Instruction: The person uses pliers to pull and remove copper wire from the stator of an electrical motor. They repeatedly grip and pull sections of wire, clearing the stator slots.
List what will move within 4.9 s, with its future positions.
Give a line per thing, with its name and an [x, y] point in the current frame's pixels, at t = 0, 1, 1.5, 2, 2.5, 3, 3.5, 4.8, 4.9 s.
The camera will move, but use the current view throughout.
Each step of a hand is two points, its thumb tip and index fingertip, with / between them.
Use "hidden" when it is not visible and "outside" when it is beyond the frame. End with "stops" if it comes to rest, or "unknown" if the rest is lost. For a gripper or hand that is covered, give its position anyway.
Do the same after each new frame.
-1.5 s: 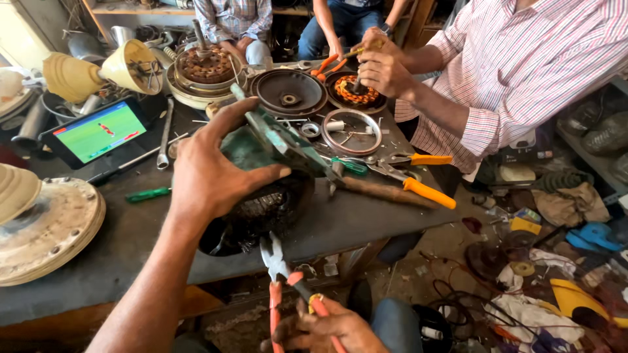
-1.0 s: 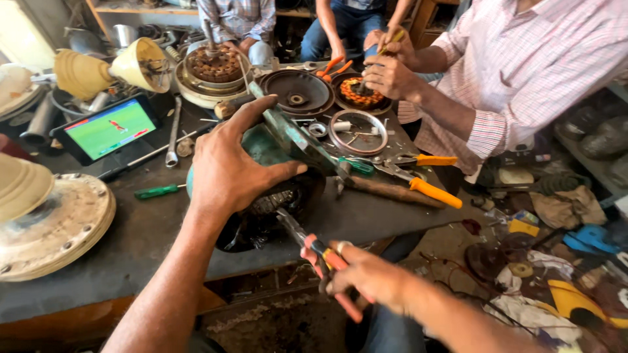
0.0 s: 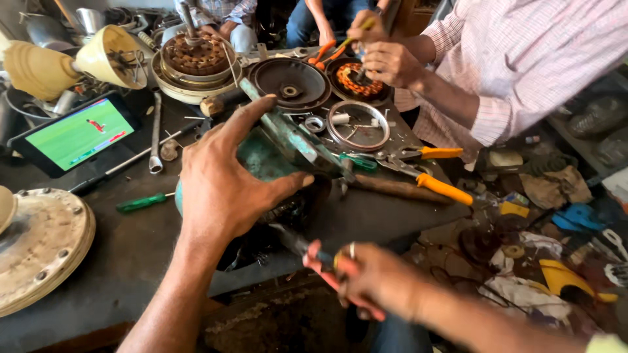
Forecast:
red-handled pliers: [319, 260] [290, 257] [292, 247] [289, 261] [285, 252] [295, 268] [294, 248] [295, 249] [305, 268]
green motor stator housing: [267, 178] [279, 182] [268, 183] [278, 182] [276, 184] [277, 185] [257, 184] [260, 187] [262, 187]
right hand: [350, 295]/[343, 280] [300, 298]/[301, 279] [310, 256]/[284, 254] [308, 287]/[290, 271] [295, 283]/[292, 251] [304, 273]/[284, 267] [320, 256]/[311, 262] [305, 288]/[295, 246] [320, 298]/[297, 268]

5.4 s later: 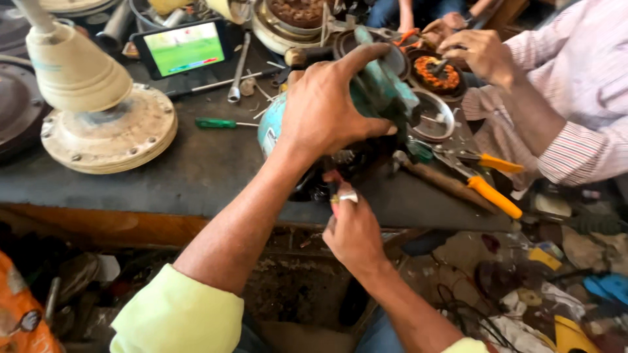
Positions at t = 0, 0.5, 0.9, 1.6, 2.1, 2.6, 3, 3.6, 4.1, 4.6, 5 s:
red-handled pliers: [335, 186] [381, 257] [344, 238] [354, 228] [356, 215] [364, 231] [361, 245] [359, 217] [343, 199] [344, 195] [450, 275]
left hand: [387, 132]/[383, 47] [384, 137]/[382, 51] [384, 139]/[382, 55] [387, 139]/[385, 54] [386, 140]/[383, 53] [386, 140]/[382, 51] [384, 141]/[381, 56] [382, 140]/[377, 53] [379, 138]/[376, 52] [381, 134]/[374, 46] [371, 140]/[376, 58]
right hand: [328, 228]/[330, 200] [391, 300]/[380, 251] [370, 275]/[340, 239] [394, 254]/[363, 241] [372, 250]/[354, 217] [386, 273]/[371, 230] [409, 288]/[362, 237] [388, 251]/[366, 232] [369, 213]/[352, 204] [364, 217]/[340, 184] [467, 323]/[447, 271]

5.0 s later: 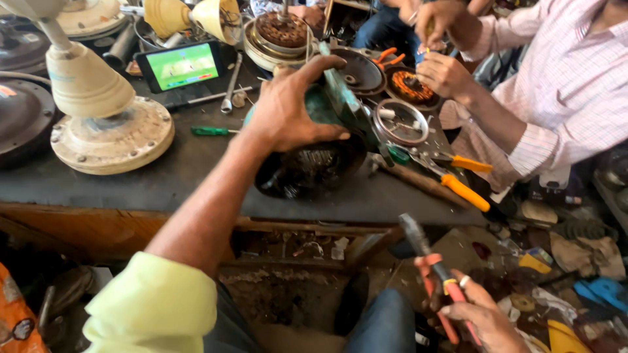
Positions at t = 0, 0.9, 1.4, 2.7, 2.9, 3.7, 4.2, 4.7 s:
red-handled pliers: [433, 270] [428, 281] [415, 243] [405, 157] stops
green motor stator housing: [312, 129] [309, 146] hidden [340, 113] [326, 112] [330, 124] [333, 132] [345, 138]
left hand: [339, 136]/[337, 63] [339, 101]/[306, 55] unknown
right hand: [448, 312]/[428, 265] [442, 323]/[433, 287] [420, 278]/[430, 255] [299, 142]/[352, 93] [292, 134]/[337, 91] unknown

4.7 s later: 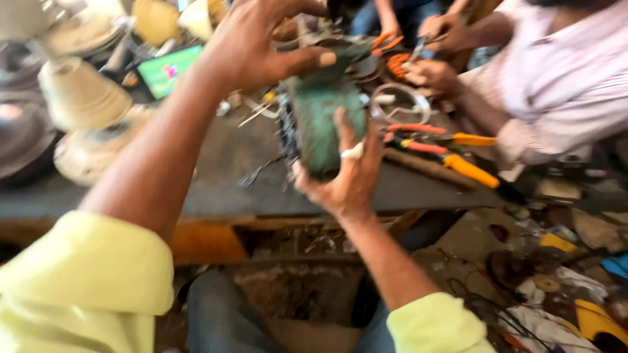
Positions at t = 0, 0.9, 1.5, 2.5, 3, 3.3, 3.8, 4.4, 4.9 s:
red-handled pliers: [404, 137] [378, 140] [342, 242] [304, 217] [307, 236] [301, 230] [309, 234] [304, 233] [292, 235]
green motor stator housing: [328, 123] [282, 130] [298, 125] [296, 126] [312, 131] [312, 130] [313, 130] [303, 123] [312, 123]
bundle of blackened copper wire: [257, 174] [257, 174] [257, 174] [287, 167] [289, 195] [280, 187] [292, 214] [289, 209] [293, 203]
left hand: [328, 59]/[323, 8] [297, 53]/[287, 19] [305, 56]/[308, 45] [288, 65]/[290, 49] [317, 63]/[318, 49] [333, 81]/[330, 66] [321, 96]/[322, 87] [278, 98]/[282, 88] [298, 101]/[302, 90]
right hand: [294, 166]/[339, 109] [391, 154]/[396, 137] [362, 282]/[349, 262] [302, 249]/[298, 233] [307, 254]/[305, 224] [301, 248]/[314, 232] [298, 233]/[300, 231] [293, 242]/[291, 236] [295, 250]/[285, 250]

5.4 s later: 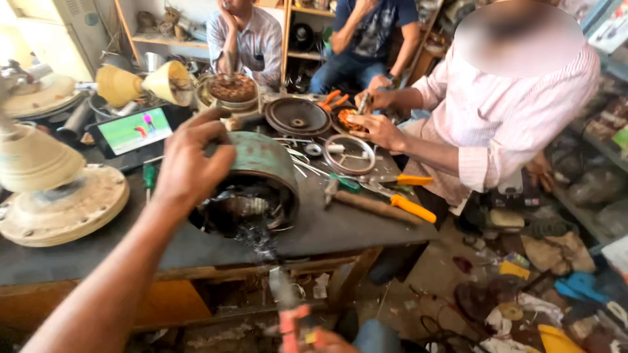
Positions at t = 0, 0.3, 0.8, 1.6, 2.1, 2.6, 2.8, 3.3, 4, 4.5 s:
red-handled pliers: [294, 319] [368, 197] [354, 181] stops
green motor stator housing: [245, 182] [231, 190] [239, 188] [254, 190] [254, 183] [245, 183] [243, 177] [244, 182] stops
bundle of blackened copper wire: [257, 240] [257, 240] [264, 240] [264, 249] [276, 262] [273, 252] [277, 238] [276, 243] [273, 228] [281, 218]
left hand: [225, 147]/[224, 140] [226, 144]/[221, 141] [253, 142]/[248, 132] [265, 140]/[259, 132] [246, 135]/[240, 134] [232, 116]/[227, 108] [231, 116]/[225, 109] [242, 119]/[235, 112] [242, 120]/[235, 115] [244, 116]/[238, 104]
right hand: [317, 323]/[301, 305] [360, 212]/[373, 209] [256, 240]/[266, 235] [258, 253]/[275, 224] [269, 240]/[270, 232] [264, 267]/[279, 238] [289, 239]/[302, 223] [280, 270]/[277, 239] [281, 267]/[293, 237] [278, 220]/[286, 222]

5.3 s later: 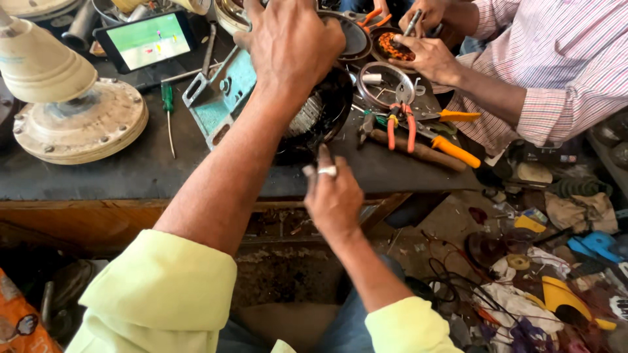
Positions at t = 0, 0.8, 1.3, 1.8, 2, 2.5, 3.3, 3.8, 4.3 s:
green motor stator housing: [297, 106] [288, 110] [283, 104] [284, 103] [282, 105] [289, 104] [286, 109] [279, 98] [283, 111]
bundle of blackened copper wire: [316, 157] [310, 169] [326, 185] [315, 172] [315, 179] stops
left hand: [323, 22]/outside [283, 63]/[273, 52] [257, 66]/[251, 58] [257, 69]/[250, 63] [256, 72]/[248, 63] [268, 75]/[258, 63] [271, 57]/[271, 48] [293, 46]/[278, 18] [303, 57]/[289, 44]
right hand: [304, 170]/[323, 148] [311, 177]/[311, 166] [259, 165]/[267, 156] [331, 183]/[324, 168] [340, 190]/[323, 171] [303, 139]/[309, 130] [294, 77]/[306, 53] [331, 120]/[342, 106] [349, 128]/[343, 105]

